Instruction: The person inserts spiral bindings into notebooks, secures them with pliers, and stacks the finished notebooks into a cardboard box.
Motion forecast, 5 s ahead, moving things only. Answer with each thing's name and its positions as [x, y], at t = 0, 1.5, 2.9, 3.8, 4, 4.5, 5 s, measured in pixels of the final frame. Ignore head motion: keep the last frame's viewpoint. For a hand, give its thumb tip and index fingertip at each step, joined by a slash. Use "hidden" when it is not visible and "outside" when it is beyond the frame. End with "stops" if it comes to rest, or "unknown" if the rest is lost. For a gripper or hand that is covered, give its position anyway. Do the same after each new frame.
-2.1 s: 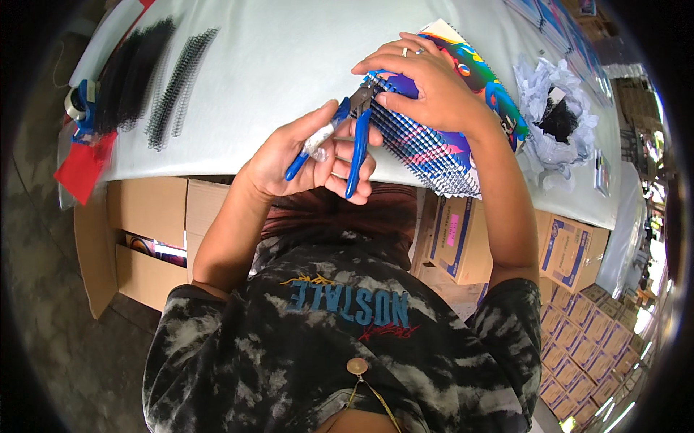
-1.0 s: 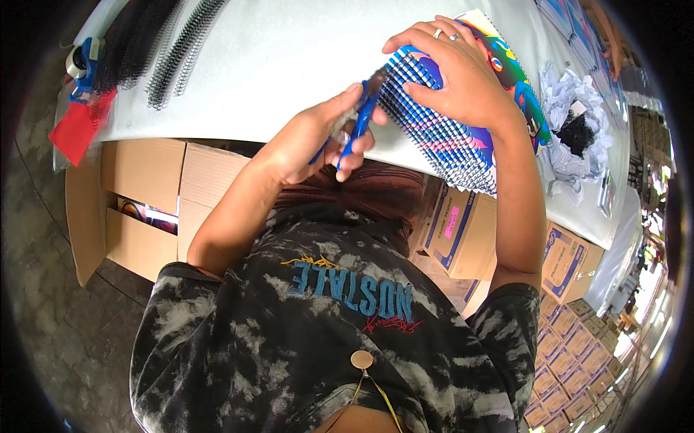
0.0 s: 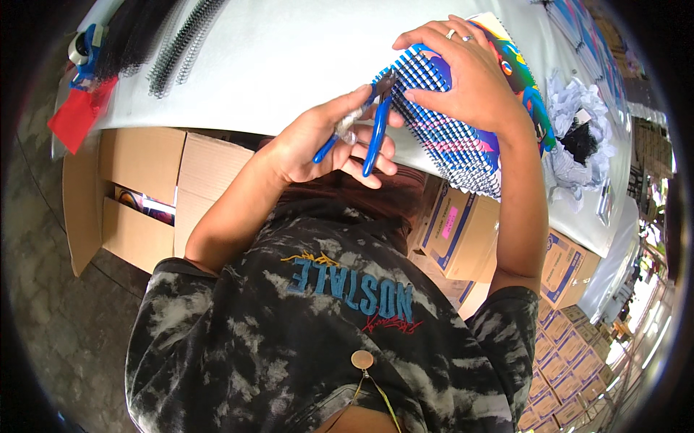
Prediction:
blue-handled cutting pliers: [367, 111] [364, 112] [347, 113] [342, 113] [346, 112] [362, 99] [351, 116]
left hand: [365, 82]/[398, 123] [355, 83]/[394, 123] [339, 82]/[381, 117] [334, 77]/[372, 115] [338, 78]/[375, 117] [369, 101]/[350, 119] [352, 88]/[358, 116]

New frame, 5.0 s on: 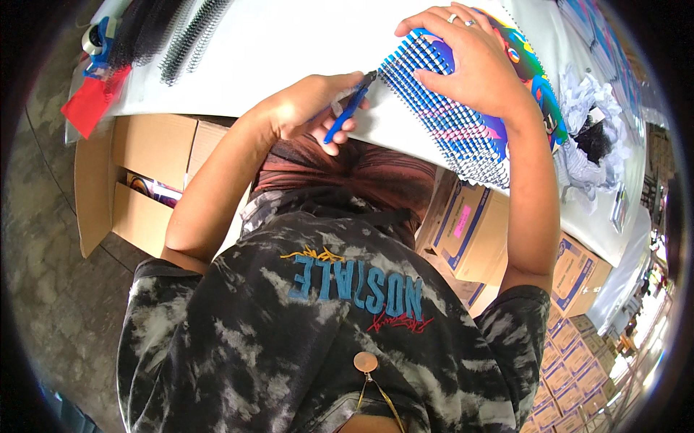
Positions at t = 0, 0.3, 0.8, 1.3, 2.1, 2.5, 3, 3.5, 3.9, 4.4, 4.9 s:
blue-handled cutting pliers: [354, 101] [339, 101] [255, 34] stops
stack of Glam Girl spiral notebooks: [475, 103] [475, 100] [478, 95] [491, 80] [459, 74] [458, 71] [463, 75] [451, 58] [456, 60] [452, 62] [452, 53]
left hand: [358, 76]/[365, 105] [363, 88]/[345, 103] [390, 98]/[366, 77] [488, 38]/[432, 16] [476, 15]/[478, 34] outside/[442, 0] [372, 71]/[371, 57] outside [349, 13]/[356, 32] [327, 12]/[344, 33] [338, 9]/[348, 34]
right hand: [427, 75]/[409, 34] [427, 62]/[411, 20] [532, 21]/[513, 15] [566, 97]/[518, 87] [503, 144]/[483, 106] [501, 144]/[486, 108] [564, 100]/[516, 65] [531, 164]/[509, 115] [441, 133]/[461, 129] [439, 141]/[469, 136] [498, 142]/[525, 125]

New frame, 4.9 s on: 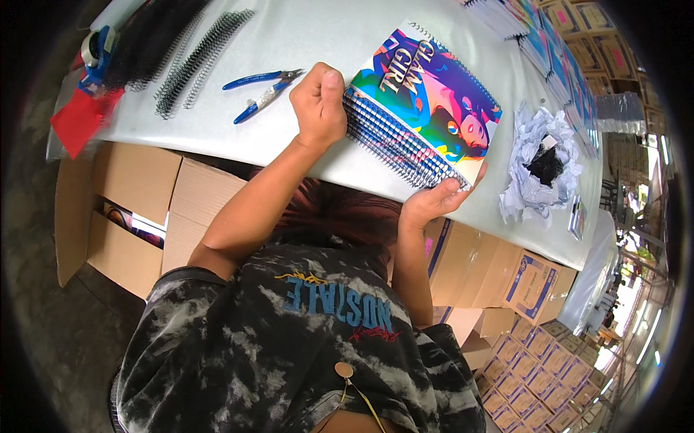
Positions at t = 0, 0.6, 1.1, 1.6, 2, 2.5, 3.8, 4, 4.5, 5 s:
blue-handled cutting pliers: [266, 89] [266, 89] [264, 89] [319, 144] [327, 142] [326, 143] [315, 139] [326, 143] [315, 138] [315, 136]
left hand: [335, 70]/[337, 90] [320, 49]/[328, 82] [278, 97]/[264, 83] [330, 132]/[359, 140] [335, 123]/[365, 142] [334, 122]/[364, 147] [327, 119]/[352, 146] [333, 120]/[360, 149] [325, 118]/[349, 147] [319, 111]/[348, 141]
right hand: [458, 183]/[481, 164] [442, 182]/[475, 168] [373, 59]/[388, 25] [336, 104]/[344, 89] [333, 102]/[341, 88] [337, 97]/[331, 89] [334, 95]/[324, 89] [339, 91]/[333, 87] [338, 90]/[337, 80] [328, 84]/[327, 76]

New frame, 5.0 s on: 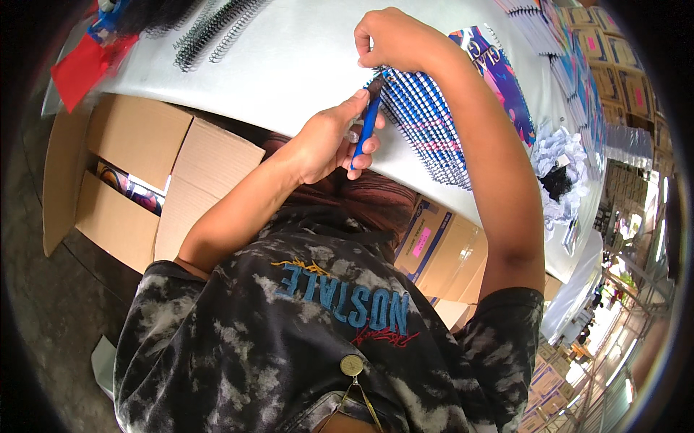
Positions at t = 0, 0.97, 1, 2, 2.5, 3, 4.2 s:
blue-handled cutting pliers: [368, 117] [375, 115] [378, 112] [384, 103] [392, 103] [362, 98] [321, 78]
bunch of black spiral wire offcuts: [375, 68] [376, 63] [376, 63] [368, 48] [368, 40] [365, 26] hidden
left hand: [361, 89]/[385, 126] [373, 81]/[396, 120] [372, 82]/[394, 121] [373, 68]/[408, 112] [384, 68]/[416, 114] [351, 67]/[380, 107] [303, 48]/[345, 73]
right hand: [370, 61]/[369, 52] [365, 54]/[367, 49] [365, 54]/[367, 49] [351, 38]/[358, 34] [346, 27]/[355, 27] [343, 8]/[357, 11] [507, 80]/[522, 48]

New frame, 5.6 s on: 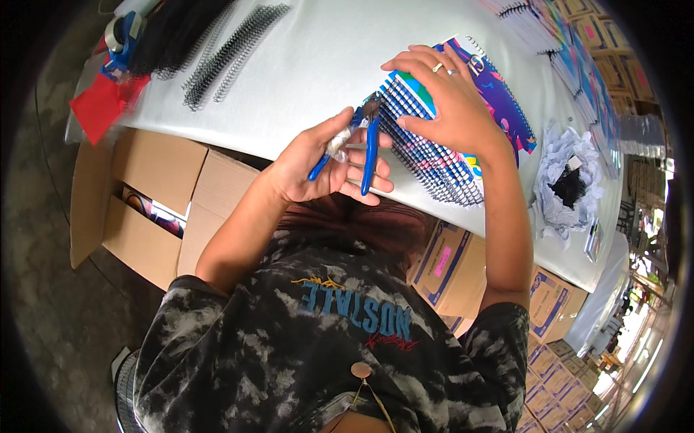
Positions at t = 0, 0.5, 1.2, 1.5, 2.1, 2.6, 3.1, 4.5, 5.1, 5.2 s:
blue-handled cutting pliers: [358, 135] [354, 136] [356, 126] [346, 143] [341, 141] [339, 142] [335, 142] [340, 123] [261, 83] [261, 83]
left hand: [352, 108]/[387, 146] [349, 113]/[376, 145] [361, 129]/[350, 143] [339, 115]/[375, 151] [337, 116]/[363, 150] [337, 117]/[363, 151] [332, 115]/[360, 152] [347, 132]/[328, 134] [320, 114]/[303, 86] [355, 137]/[336, 107]

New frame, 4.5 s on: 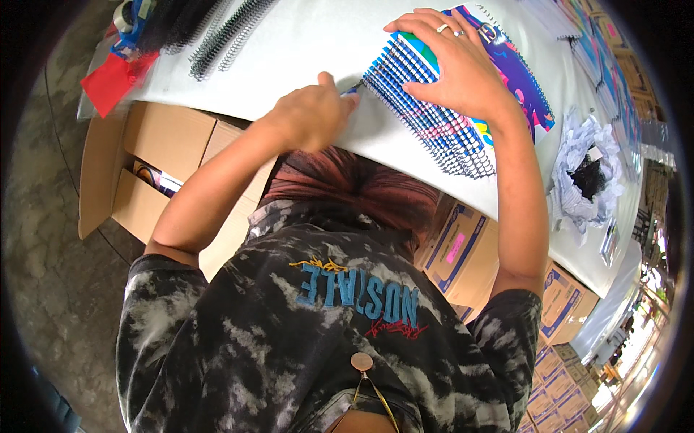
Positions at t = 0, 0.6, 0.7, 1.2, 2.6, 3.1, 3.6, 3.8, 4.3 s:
blue-handled cutting pliers: [350, 92] [271, 52] stops
stack of Glam Girl spiral notebooks: [460, 95] [471, 91] [471, 91] [463, 64] [441, 50] [427, 48] [419, 21] outside outside
left hand: [355, 99]/[337, 102] [326, 78]/[311, 53] [360, 100]/[345, 74] [413, 20]/[406, 16] outside/[414, 13] [342, 70]/[357, 34] [357, 71]/[354, 39] [363, 29]/[350, 4] outside
right hand: [414, 83]/[398, 29] [541, 24]/outside [561, 33]/[536, 20] [548, 86]/[492, 76] [496, 57]/[497, 44] [441, 137]/[474, 101] [425, 97]/[451, 67] [423, 48]/[448, 22] outside

